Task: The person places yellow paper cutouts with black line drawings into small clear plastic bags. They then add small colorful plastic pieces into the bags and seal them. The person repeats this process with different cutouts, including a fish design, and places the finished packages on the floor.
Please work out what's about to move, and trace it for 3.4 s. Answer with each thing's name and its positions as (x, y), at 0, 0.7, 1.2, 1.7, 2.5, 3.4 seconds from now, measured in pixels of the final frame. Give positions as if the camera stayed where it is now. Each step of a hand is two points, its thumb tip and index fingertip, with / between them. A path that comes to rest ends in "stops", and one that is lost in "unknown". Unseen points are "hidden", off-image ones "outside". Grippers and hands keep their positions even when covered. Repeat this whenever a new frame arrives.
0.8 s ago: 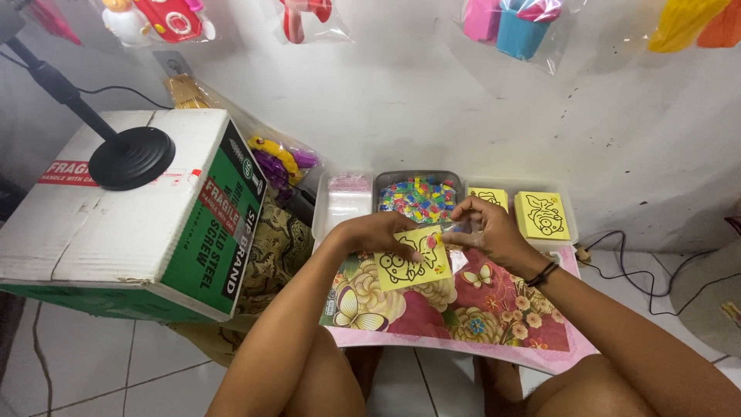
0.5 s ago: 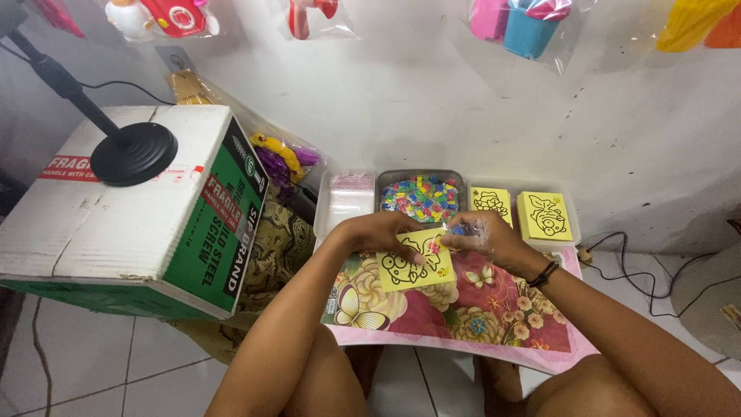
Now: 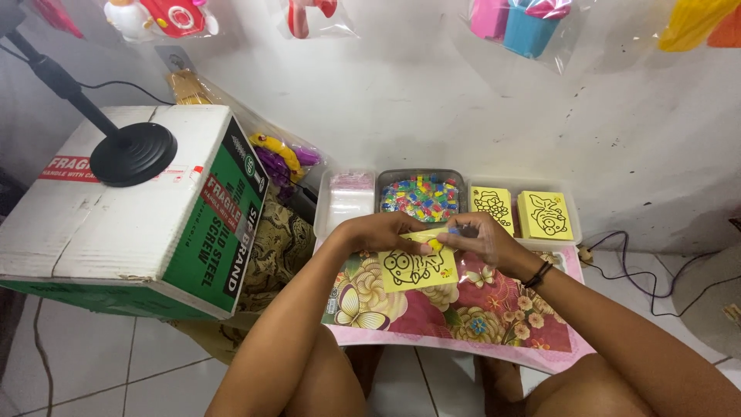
clear plastic bag with yellow fish card: (420, 261) (417, 262) (420, 264) (420, 264) (421, 258) (428, 214)
small colorful plastic pieces: (441, 240) (434, 247) (434, 248) (434, 248) (425, 247) (430, 227)
left hand: (424, 252)/(433, 244) (421, 256)/(425, 250) (422, 257)/(429, 251) (423, 257)/(426, 253) (425, 250)/(430, 244) (430, 225)/(428, 206)
right hand: (440, 238)/(445, 246) (444, 253)/(442, 250) (441, 254)/(453, 255) (439, 252)/(446, 254) (445, 234)/(441, 238) (453, 222)/(451, 218)

